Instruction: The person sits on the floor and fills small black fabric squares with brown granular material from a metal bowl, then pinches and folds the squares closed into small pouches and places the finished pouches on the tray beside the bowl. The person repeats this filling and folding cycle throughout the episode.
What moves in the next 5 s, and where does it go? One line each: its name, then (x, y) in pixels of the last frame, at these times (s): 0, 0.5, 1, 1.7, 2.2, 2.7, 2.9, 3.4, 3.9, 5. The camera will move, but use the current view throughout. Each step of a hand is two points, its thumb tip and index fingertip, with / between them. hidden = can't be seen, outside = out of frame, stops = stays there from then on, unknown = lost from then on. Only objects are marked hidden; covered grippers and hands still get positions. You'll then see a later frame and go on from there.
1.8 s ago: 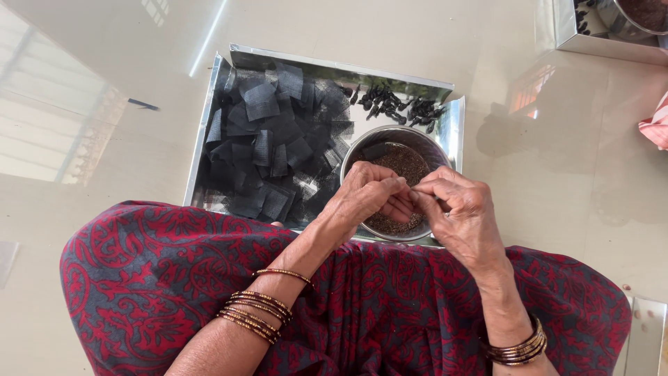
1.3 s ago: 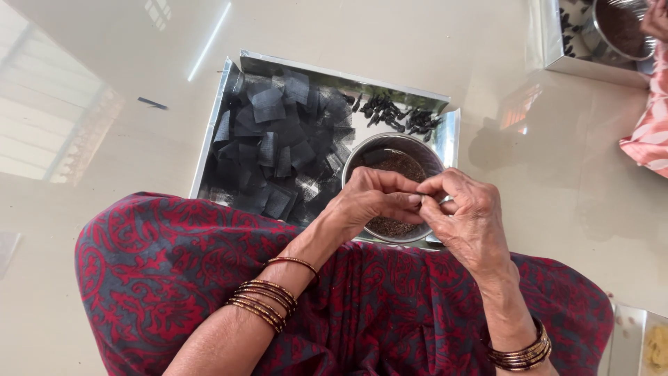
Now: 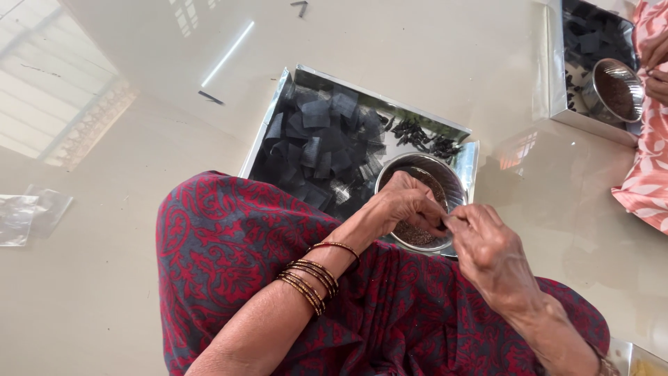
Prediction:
small black fabric pouch: (445, 219) (450, 235) (464, 249) (478, 235) (464, 239) (447, 239) (444, 247) (456, 244) (458, 233) (452, 254)
left hand: (443, 218)/(432, 212) (441, 233)/(443, 231) (457, 247)/(459, 245) (451, 253)/(484, 231) (450, 241)/(458, 235) (437, 242)/(441, 240) (436, 249)/(440, 248) (448, 243)/(449, 240) (445, 242)/(447, 237) (445, 256)/(452, 256)
right hand: (457, 238)/(447, 219) (470, 263)/(458, 230) (469, 252)/(462, 261) (477, 238)/(472, 251) (473, 240)/(470, 253) (462, 258)/(453, 245) (463, 271)/(452, 254) (462, 241)/(460, 255) (463, 238)/(468, 228) (455, 254)/(452, 267)

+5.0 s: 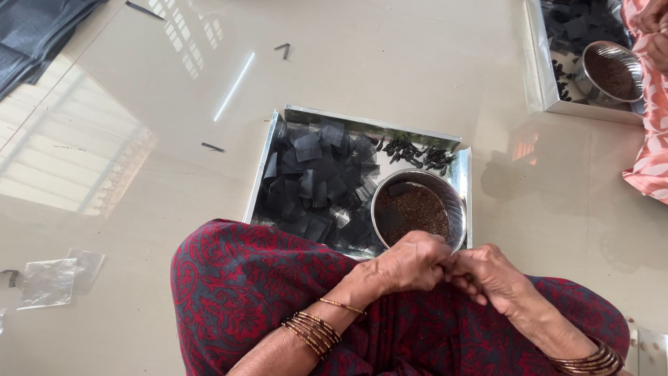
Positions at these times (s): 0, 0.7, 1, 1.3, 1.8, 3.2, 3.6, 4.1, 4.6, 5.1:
small black fabric pouch: (448, 265) (443, 260) (448, 265) (451, 270) (456, 256) (442, 276) (447, 264) (437, 245) hidden hidden
left hand: (439, 269)/(445, 269) (442, 267)/(436, 270) (447, 270)/(441, 272) (447, 274)/(445, 275) (436, 271)/(446, 264) (436, 277)/(441, 270) (443, 264)/(443, 262) (432, 247)/(437, 242) (414, 203)/(417, 193) (410, 219)/(407, 218)
right hand: (452, 264)/(452, 278) (461, 277)/(444, 250) (474, 290)/(450, 257) (469, 291)/(461, 273) (462, 253)/(461, 269) (454, 280)/(456, 279) (453, 262)/(454, 265) (441, 244)/(442, 257) (436, 158)/(444, 165) (418, 148)/(430, 152)

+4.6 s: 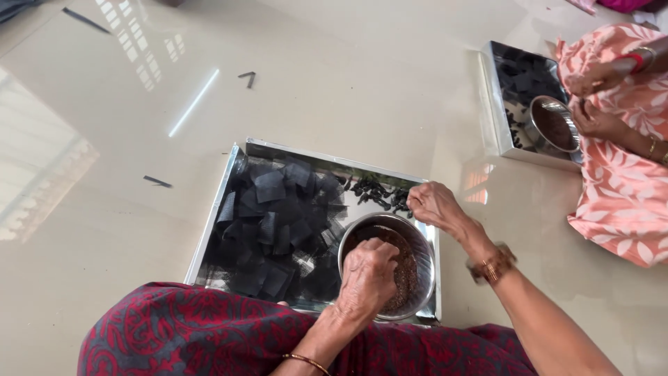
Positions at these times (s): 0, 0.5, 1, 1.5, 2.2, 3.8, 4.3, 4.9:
left hand: (392, 263)/(396, 252) (388, 278)/(384, 278) (338, 319)/(322, 315) outside unknown
right hand: (412, 201)/(421, 209) (393, 186)/(406, 192) (449, 255)/(454, 269) (464, 312)/(465, 313) (263, 358)/(277, 337) (249, 312)/(252, 302) (306, 333)/(297, 338) (333, 280)/(338, 273)

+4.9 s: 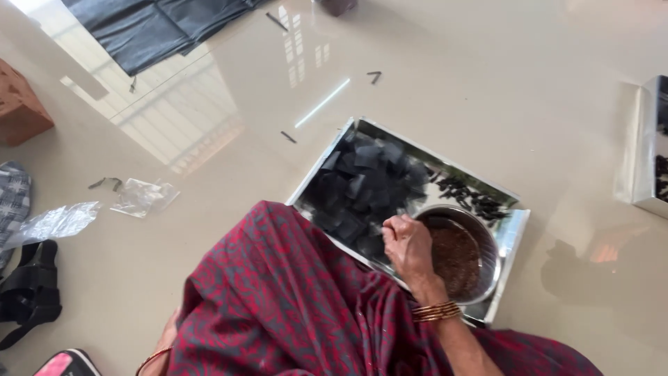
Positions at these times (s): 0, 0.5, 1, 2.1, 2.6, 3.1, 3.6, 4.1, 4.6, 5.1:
black mesh fabric square: hidden hidden (385, 211) (426, 224) (425, 229) (426, 237) (434, 236) (423, 227) (425, 235) (425, 232)
left hand: (187, 329)/(175, 330) (336, 179)/(338, 187) (376, 200)/(384, 203) (417, 226)/(420, 222) (417, 231)/(423, 224) (425, 242)/(432, 235) (425, 240)/(432, 234) (414, 231)/(419, 225) (414, 238)/(421, 231) (416, 242)/(424, 236)
right hand: (381, 227)/(387, 226) (374, 227)/(378, 231) (394, 215)/(394, 225) (422, 262)/(428, 259) (446, 247)/(446, 249) (433, 228)/(434, 228) (447, 229)/(445, 225) (417, 269)/(430, 266) (436, 245)/(438, 250) (432, 231)/(434, 232)

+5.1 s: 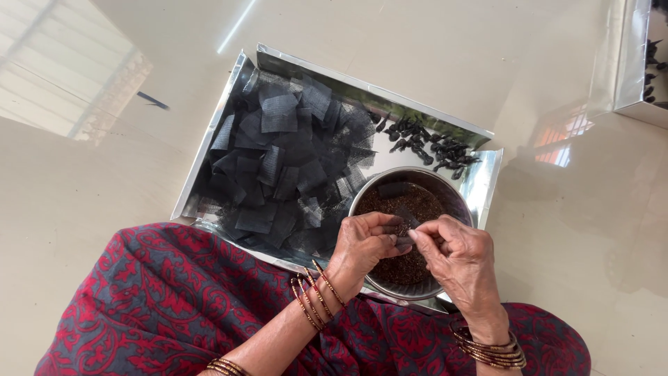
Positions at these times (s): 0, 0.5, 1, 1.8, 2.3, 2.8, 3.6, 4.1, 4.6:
left hand: (393, 236)/(402, 223) (393, 237)/(403, 225) (390, 241)/(401, 230) (389, 240)/(401, 235) (388, 241)/(402, 233) (381, 236)/(396, 231) stops
right hand: (414, 233)/(417, 231) (427, 235)/(423, 225) (415, 233)/(415, 224) (418, 233)/(413, 232) (415, 231)/(412, 232) (425, 227)/(418, 235) (414, 232)/(411, 235) (410, 234)/(407, 237) (407, 233)/(404, 237)

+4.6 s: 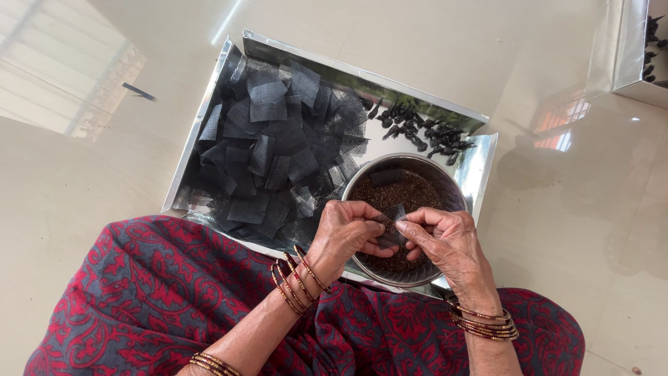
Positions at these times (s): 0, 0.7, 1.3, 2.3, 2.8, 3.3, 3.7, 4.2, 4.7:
black mesh fabric square: (391, 226) (386, 213) (387, 223) stops
left hand: (380, 225)/(387, 225) (368, 216)/(378, 214) (374, 224)/(384, 222) (377, 220)/(380, 224) (379, 218)/(380, 221) (372, 218)/(376, 220) (367, 214)/(371, 209) (384, 233)/(388, 219) (383, 229)/(384, 219)
right hand: (401, 223)/(398, 226) (388, 255)/(396, 253) (395, 225)/(399, 221) (402, 222)/(393, 217) (400, 224)/(395, 224) (399, 225)/(396, 227) (402, 221)/(396, 220) (403, 223)/(397, 218) (401, 221)/(395, 211)

